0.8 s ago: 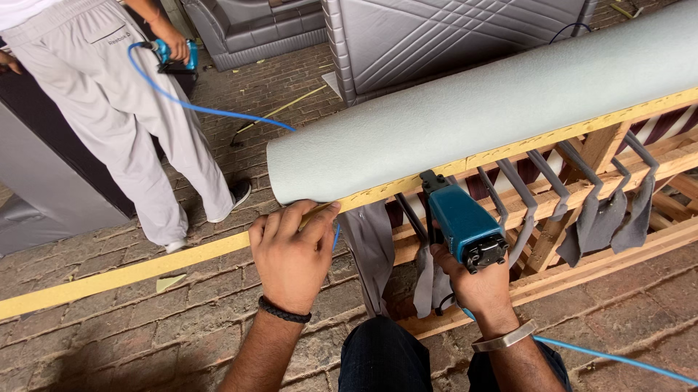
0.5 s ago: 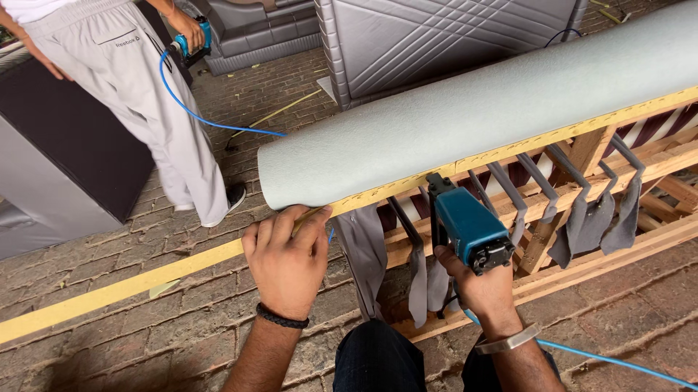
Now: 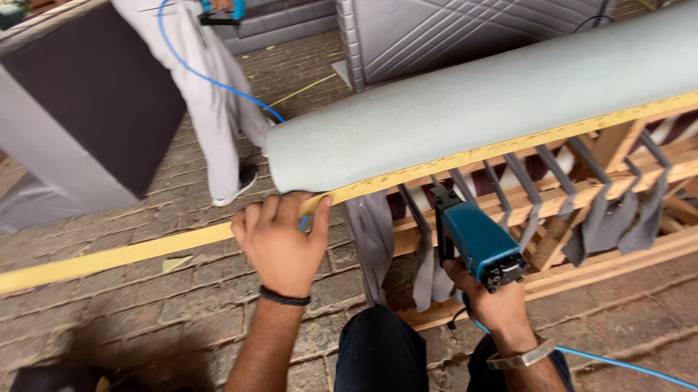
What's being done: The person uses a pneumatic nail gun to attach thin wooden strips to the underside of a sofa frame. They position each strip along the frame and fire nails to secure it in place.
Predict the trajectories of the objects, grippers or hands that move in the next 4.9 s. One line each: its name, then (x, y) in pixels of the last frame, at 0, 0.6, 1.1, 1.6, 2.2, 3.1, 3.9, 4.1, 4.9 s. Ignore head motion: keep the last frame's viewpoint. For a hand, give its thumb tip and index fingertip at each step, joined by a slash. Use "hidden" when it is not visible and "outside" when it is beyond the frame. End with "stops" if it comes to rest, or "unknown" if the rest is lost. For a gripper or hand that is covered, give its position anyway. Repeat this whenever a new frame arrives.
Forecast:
teal pneumatic nail gun: (478, 242) (444, 246) (480, 260) (489, 269) (448, 220) (502, 216) (494, 209) (496, 223) (511, 270)
long thin yellow strip: (169, 244) (268, 258) hidden hidden hidden hidden hidden hidden hidden
left hand: (327, 198)/(306, 197) (321, 203)/(321, 203) (404, 226)/(406, 213) (407, 181)/(414, 182) (385, 245)/(393, 239) (398, 246)/(405, 242) (399, 252)/(406, 247) (397, 234)/(397, 224) (375, 82)/(353, 72)
right hand: (451, 268)/(458, 256) (422, 273)/(434, 265) (446, 282)/(456, 278) (452, 291)/(462, 280) (422, 250)/(430, 247) (467, 242)/(476, 239) (466, 240)/(474, 217) (469, 250)/(477, 235) (477, 294)/(485, 288)

